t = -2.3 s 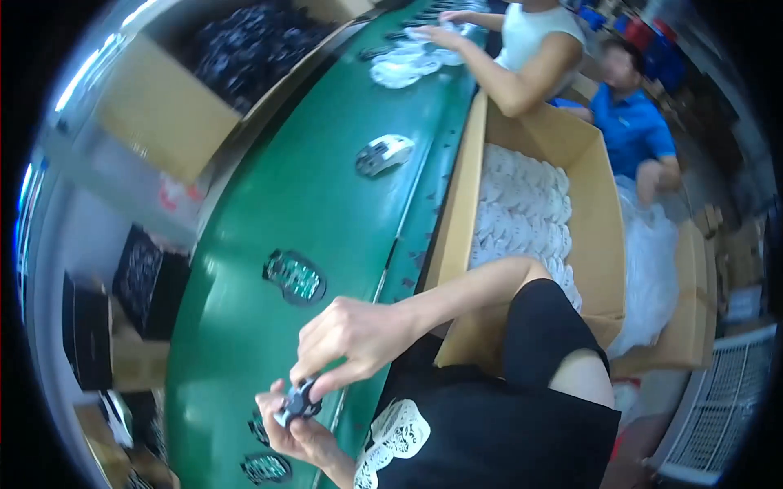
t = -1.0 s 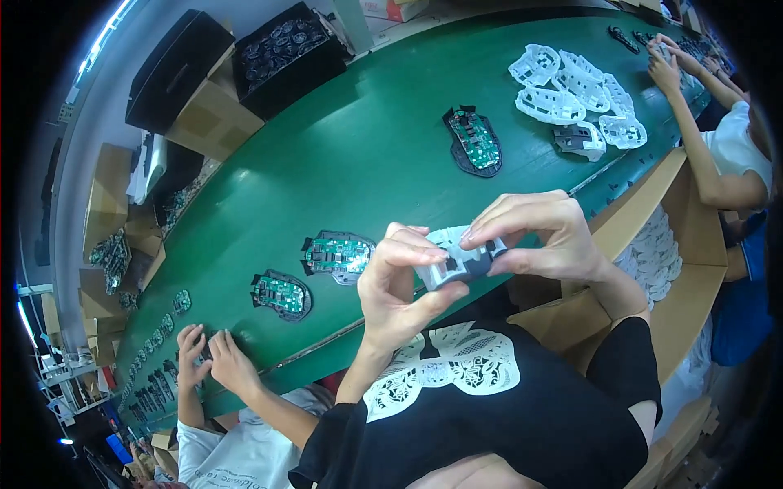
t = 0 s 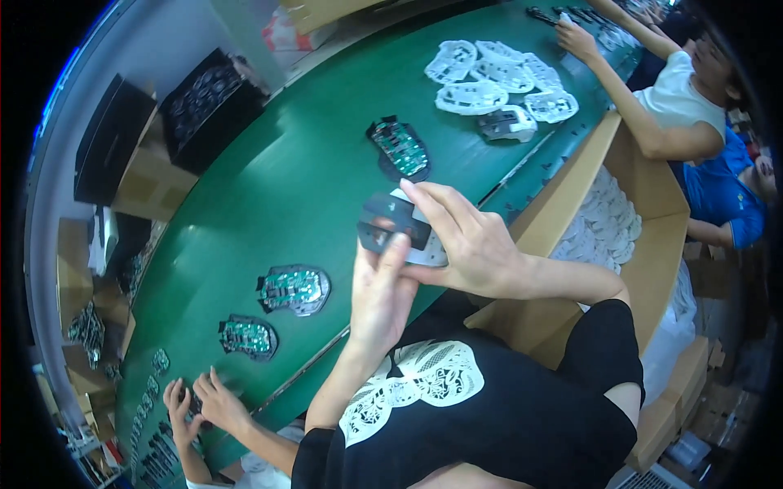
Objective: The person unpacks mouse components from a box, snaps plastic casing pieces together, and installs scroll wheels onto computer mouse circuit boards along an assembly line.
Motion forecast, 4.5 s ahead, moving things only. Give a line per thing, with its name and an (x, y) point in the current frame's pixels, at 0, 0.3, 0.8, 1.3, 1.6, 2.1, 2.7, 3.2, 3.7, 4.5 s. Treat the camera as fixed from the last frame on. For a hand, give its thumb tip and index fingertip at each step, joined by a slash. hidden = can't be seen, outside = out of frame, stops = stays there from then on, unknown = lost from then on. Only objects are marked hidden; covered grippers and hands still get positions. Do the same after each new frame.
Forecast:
grey and white mouse top shell: (404, 229) (491, 147) (466, 164) (446, 163) stops
mouse base with circuit board: (399, 148) (399, 148) (382, 158) (332, 203) (331, 191) stops
left hand: (388, 236)/(388, 211) (431, 237)/(404, 184) (390, 186)/(391, 154) (337, 247)/(330, 205) (317, 274)/(310, 242) (307, 281)/(298, 252) (260, 307)/(252, 293) (250, 314)/(239, 306) (250, 316)/(238, 307) (203, 347)/(173, 345)
right hand: (413, 272)/(405, 187) (484, 179)/(485, 121) (466, 187)/(446, 147) (475, 155)/(469, 124) (512, 148)/(502, 126) (510, 139)/(507, 115) (211, 118)/(211, 98) (219, 121)/(222, 88) (205, 113)/(206, 90) (214, 315)/(208, 302)

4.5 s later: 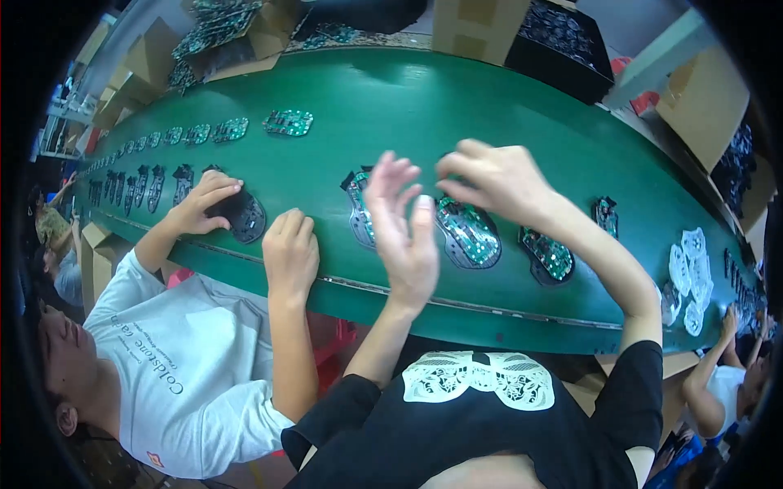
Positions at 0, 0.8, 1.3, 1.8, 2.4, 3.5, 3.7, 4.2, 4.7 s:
mouse base with circuit board: (606, 218) (606, 218) (606, 218) (606, 218) (611, 238) (598, 269) (601, 269) (602, 269) (607, 272)
black scroll wheel: hidden (456, 179) (495, 169) (636, 267) (619, 257) (598, 259) (600, 261) (598, 267) (580, 274)
left hand: (422, 200)/(381, 155) (392, 216)/(361, 184) (388, 213)/(365, 183) (561, 293)/(594, 256) (563, 257)/(597, 239) (550, 288)/(587, 279) (552, 290)/(587, 279) (556, 288)/(591, 278) (555, 281)/(591, 284)
right hand: (444, 184)/(450, 168) (469, 181)/(469, 155) (493, 182)/(494, 160) (631, 278)/(639, 260) (621, 268)/(622, 253) (602, 271)/(608, 253) (602, 271)/(607, 252) (603, 283)/(607, 258) (609, 309)/(616, 297)

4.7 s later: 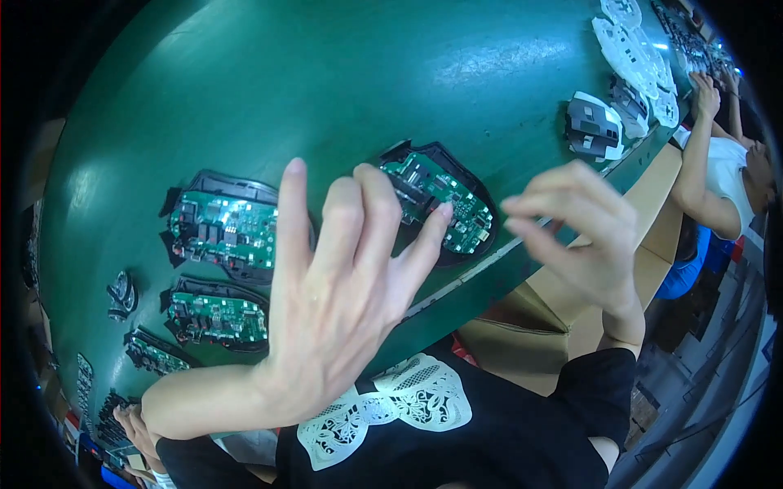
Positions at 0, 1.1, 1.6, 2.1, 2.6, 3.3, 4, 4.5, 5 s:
mouse base with circuit board: (437, 202) (446, 194) (452, 188) (450, 191) (456, 188) (473, 190) outside outside hidden
black scroll wheel: (410, 192) (411, 195) (412, 194) (425, 188) (428, 188) (434, 188) outside hidden hidden
left hand: (364, 255)/(440, 204) (371, 249)/(456, 209) (379, 245)/(460, 209) (368, 234)/(467, 201) (371, 233)/(469, 204) (392, 243)/(480, 192) (254, 416)/(198, 375) unknown
right hand: (512, 221)/(513, 202) (483, 236)/(488, 226) (486, 233)/(497, 226) (487, 228)/(499, 219) (501, 240)/(510, 223) (500, 256)/(501, 231) outside unknown

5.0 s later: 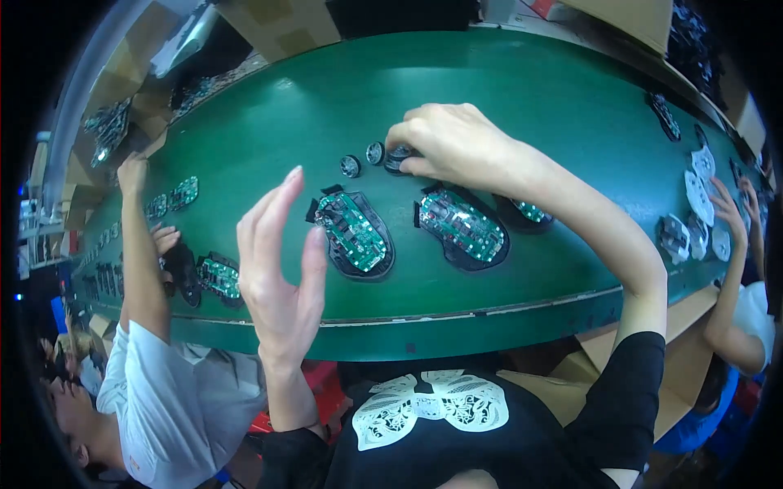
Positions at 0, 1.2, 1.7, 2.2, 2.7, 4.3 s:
mouse base with circuit board: (526, 210) (526, 210) (551, 228) (553, 223) (562, 228) (564, 223)
mouse base with circuit board: (462, 226) (437, 227) (419, 222) stops
black scroll wheel: (399, 160) (423, 113) (555, 208) (546, 217) (553, 214) (527, 231)
left hand: (311, 231)/(299, 176) (431, 265)/(462, 227) (509, 274)/(546, 241) (514, 266)/(544, 239) (514, 265)/(547, 246) (491, 258)/(546, 243)
right hand: (406, 165)/(396, 143) (431, 120)/(440, 113) (557, 221)/(564, 212) (548, 236)/(564, 226) (565, 228)/(555, 195) (571, 275)/(578, 262)

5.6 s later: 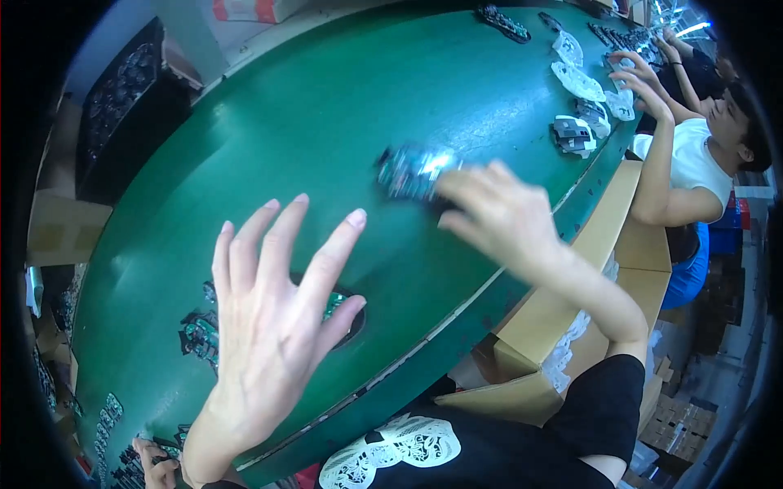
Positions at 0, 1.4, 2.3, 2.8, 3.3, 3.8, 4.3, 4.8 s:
mouse base with circuit board: (421, 175) (440, 51) stops
mouse base with circuit board: (330, 315) (330, 315) (305, 341) (320, 328) (327, 326) stops
mouse base with circuit board: (203, 339) (209, 314) (216, 310) stops
black scroll wheel: hidden (319, 221) (333, 267) (324, 299) (305, 322) (310, 318) (320, 307) (313, 313)
left hand: (334, 307)/(356, 225) (266, 337)/(229, 298) (320, 379)/(308, 338) (336, 384)/(323, 339) (344, 380)/(330, 340) (330, 372)/(332, 335) (332, 363)/(336, 331) (326, 370)/(329, 338)
right hand: (447, 223)/(443, 190) (311, 251)/(310, 212) (339, 284)/(309, 270) (321, 322)/(311, 291) (289, 329)/(313, 320) (327, 327)/(289, 311) (343, 319)/(294, 305) (327, 321)/(282, 303)

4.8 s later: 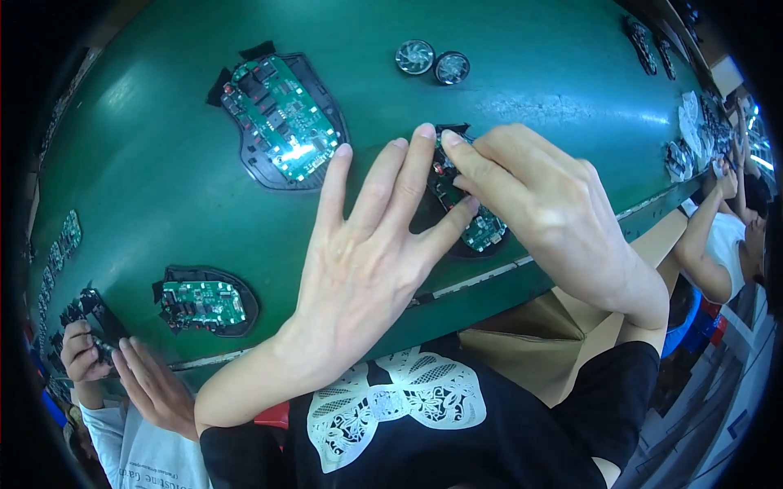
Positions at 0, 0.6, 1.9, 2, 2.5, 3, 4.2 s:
mouse base with circuit board: (465, 193) (460, 191) (453, 223) (454, 223) (448, 226) (451, 226) (477, 212)
black scroll wheel: (454, 169) (452, 166) (415, 232) (418, 231) (401, 236) (409, 236) (441, 203)
left hand: (406, 249)/(447, 209) (413, 246)/(454, 203) (393, 272)/(452, 240) (393, 274)/(451, 240) (384, 276)/(440, 244) (385, 277)/(448, 243) (410, 255)/(478, 219)
right hand: (479, 184)/(448, 133) (494, 212)/(468, 153) (494, 246)/(505, 231) (493, 242)/(503, 232) (495, 237)/(506, 221) (496, 251)/(504, 239) (505, 248)/(521, 195)

